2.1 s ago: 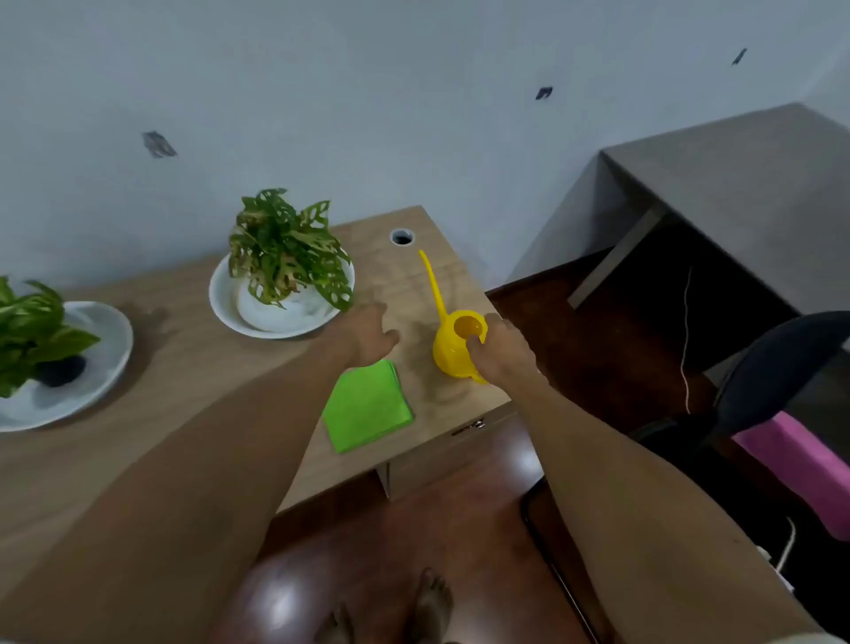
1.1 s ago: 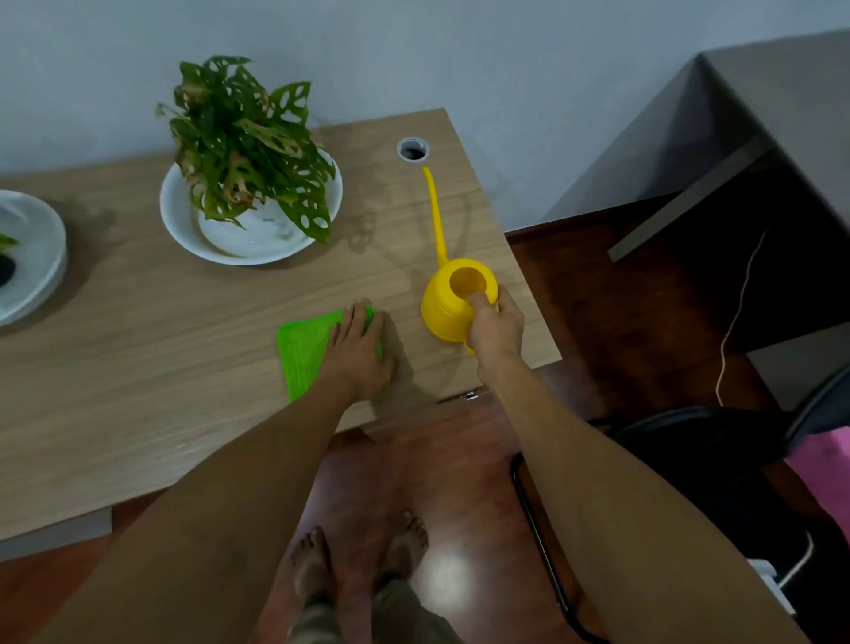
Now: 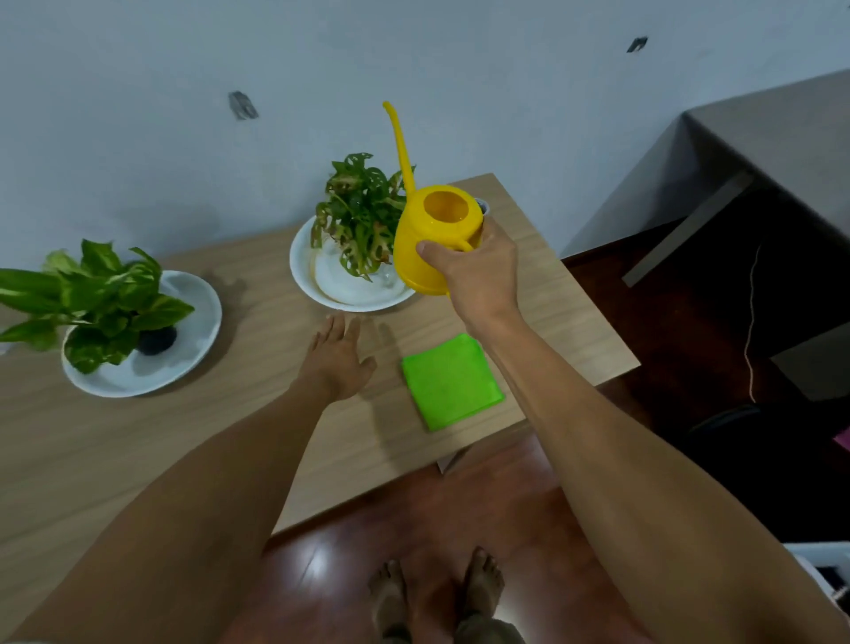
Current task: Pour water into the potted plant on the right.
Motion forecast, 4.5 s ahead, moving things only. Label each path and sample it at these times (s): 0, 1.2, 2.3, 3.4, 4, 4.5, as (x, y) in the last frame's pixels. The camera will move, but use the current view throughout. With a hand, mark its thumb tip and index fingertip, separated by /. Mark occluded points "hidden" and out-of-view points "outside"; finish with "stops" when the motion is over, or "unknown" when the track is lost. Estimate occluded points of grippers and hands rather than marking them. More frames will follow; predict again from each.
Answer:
yellow watering can: (437, 239) (389, 261) (397, 268) (388, 264) (394, 249) (411, 258)
left hand: (372, 356)/(352, 314) (352, 353)/(332, 325) stops
right hand: (417, 248)/(451, 223) (367, 238)/(397, 231) (374, 239)/(408, 248) (366, 239)/(396, 249) (371, 221)/(400, 231) (384, 225)/(431, 236)

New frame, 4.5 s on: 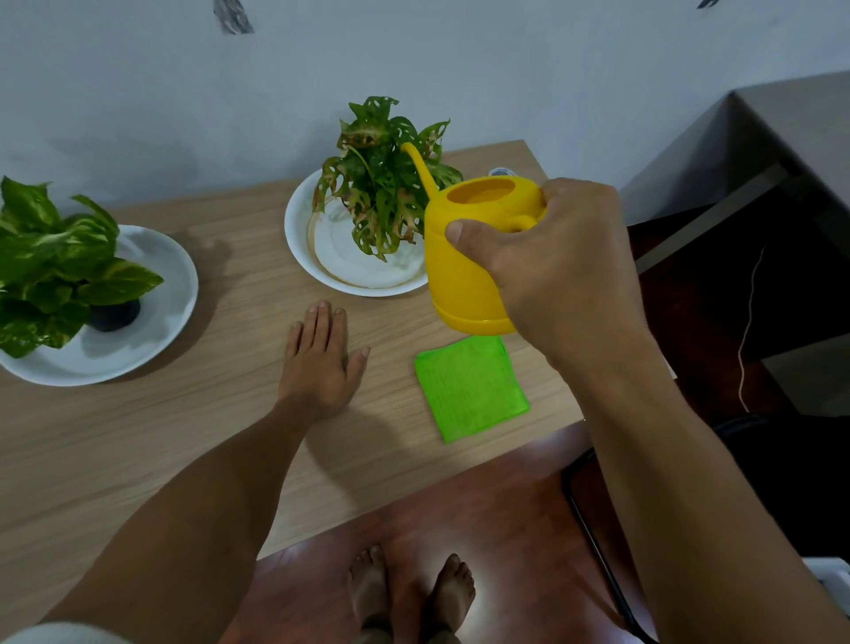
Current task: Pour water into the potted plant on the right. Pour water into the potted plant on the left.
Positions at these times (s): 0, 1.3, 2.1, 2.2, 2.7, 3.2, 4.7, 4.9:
yellow watering can: (479, 254) (438, 240) (461, 224) (455, 222) (467, 250) (443, 243) outside outside
left hand: (359, 347)/(335, 311) (358, 347)/(334, 311) (359, 346)/(334, 310) (358, 347)/(334, 311) (359, 348)/(335, 312) (316, 358)/(278, 318) (146, 441)/(101, 409) (146, 443)/(102, 409)
right hand: (451, 204)/(507, 224) (409, 200)/(459, 211) (434, 185)/(497, 205) (427, 183)/(476, 201) (440, 211)/(512, 231) (406, 205)/(453, 188) outside outside

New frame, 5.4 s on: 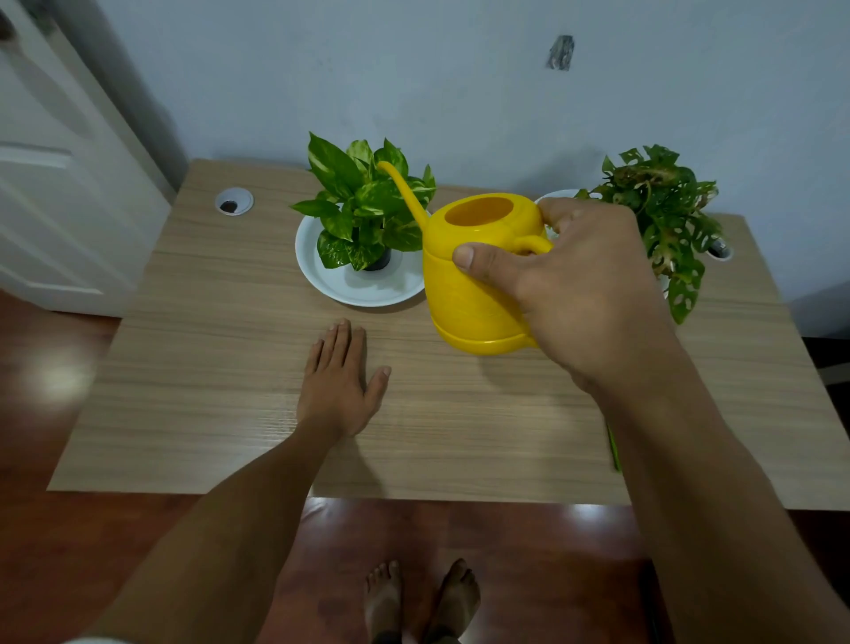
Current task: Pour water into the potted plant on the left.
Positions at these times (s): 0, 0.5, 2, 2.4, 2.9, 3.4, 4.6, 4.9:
yellow watering can: (483, 272) (498, 267) (467, 253) (492, 272) (491, 260) (483, 264) (496, 268) (478, 276)
right hand: (456, 242)/(496, 245) (462, 239)/(513, 232) (433, 220)/(498, 206) (456, 246)/(509, 239) (456, 229)/(516, 227) (445, 236)/(502, 231) (464, 244)/(505, 236) (454, 259)/(488, 237)

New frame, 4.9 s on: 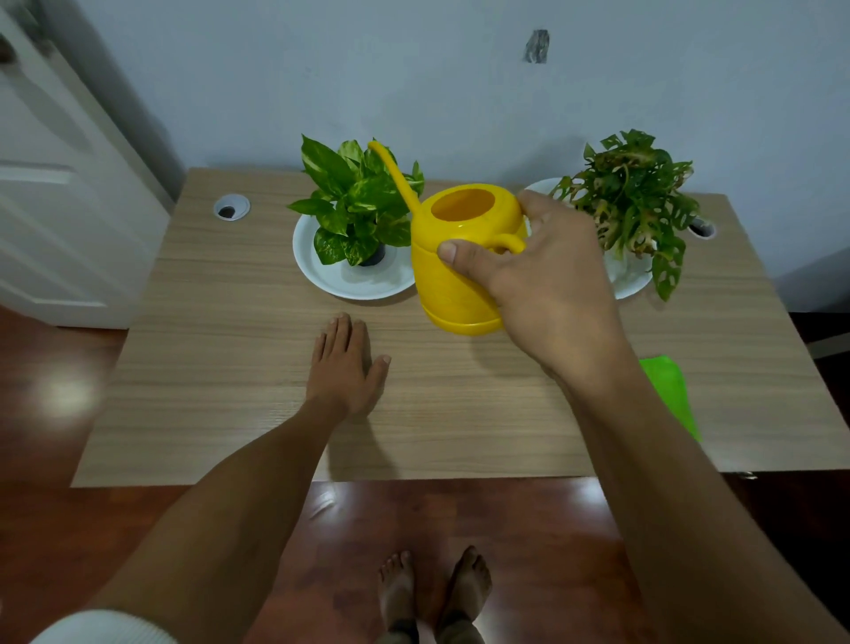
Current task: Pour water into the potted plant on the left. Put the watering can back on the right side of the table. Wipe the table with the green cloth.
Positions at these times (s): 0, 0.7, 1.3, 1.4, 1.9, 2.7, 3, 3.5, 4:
yellow watering can: (465, 258) (553, 294) (744, 369) (755, 380) (755, 394) (742, 388) (762, 388) (774, 395) (774, 395)
green cloth: (667, 393) (667, 393) (667, 393) (667, 393) (667, 393) (667, 393) (667, 393) (657, 401) (645, 402)
left hand: (382, 352)/(353, 320) (482, 361)/(456, 314) (678, 407)/(641, 357) (696, 408)/(663, 358) (750, 412)/(705, 368) (732, 413)/(702, 371) (714, 397)/(690, 362) (624, 383)/(603, 364) (616, 381)/(604, 369)
right hand: (440, 241)/(471, 220) (621, 320)/(648, 292) outside outside outside (825, 402)/outside outside (699, 390)/(701, 360) (676, 382)/(671, 371)

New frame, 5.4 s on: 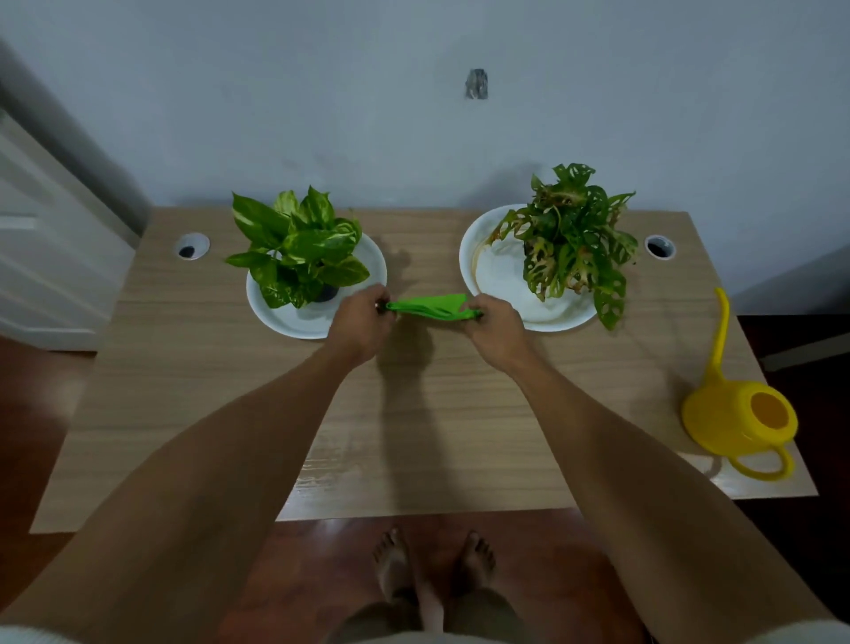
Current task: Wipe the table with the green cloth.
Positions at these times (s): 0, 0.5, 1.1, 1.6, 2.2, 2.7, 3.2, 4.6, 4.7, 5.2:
green cloth: (430, 308) (423, 348) (433, 331) (416, 330) (427, 319) (431, 293) (435, 282) (459, 370) (450, 355) (396, 372)
left hand: (390, 315)/(391, 312) (344, 376)/(322, 349) (330, 373)/(310, 345) (332, 373)/(309, 344) (365, 370)/(345, 343) (367, 368)/(346, 340) (366, 367)/(345, 339) (317, 389)/(303, 359) (306, 390)/(287, 360) (270, 391)/(262, 368)
right hand: (465, 330)/(457, 319) (406, 352)/(425, 326) (404, 331)/(422, 304) (385, 330)/(404, 302) (401, 322)/(408, 294) (408, 291)/(415, 267) (413, 280)/(419, 257) (433, 372)/(435, 342) (424, 348)/(440, 321) (368, 371)/(383, 339)

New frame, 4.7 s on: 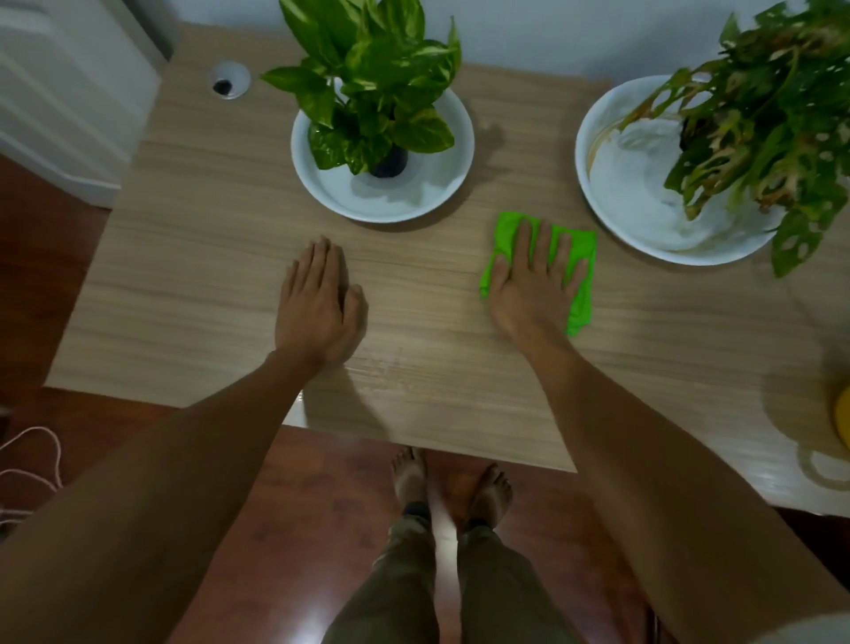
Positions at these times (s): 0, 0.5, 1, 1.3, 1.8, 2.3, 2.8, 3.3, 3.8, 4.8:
green cloth: (539, 272) (468, 282) (432, 285) (358, 369) (492, 380) (581, 409) (583, 416) (418, 375) (624, 412) (752, 444)
left hand: (351, 284)/(331, 244) (308, 279)/(300, 249) (301, 276)/(288, 244) (313, 268)/(302, 234) (427, 291)/(413, 255) (520, 323)/(497, 286) (506, 337)/(481, 297) (364, 341)/(343, 300) (500, 380)/(485, 329) (724, 401)/(730, 399)
right hand: (505, 259)/(531, 227) (430, 275)/(454, 237) (393, 292)/(401, 250) (334, 404)/(317, 365) (461, 408)/(449, 364) (554, 441)/(535, 393) (557, 450)/(537, 401) (376, 407)/(369, 362) (597, 408)/(581, 381) (800, 427)/(755, 412)

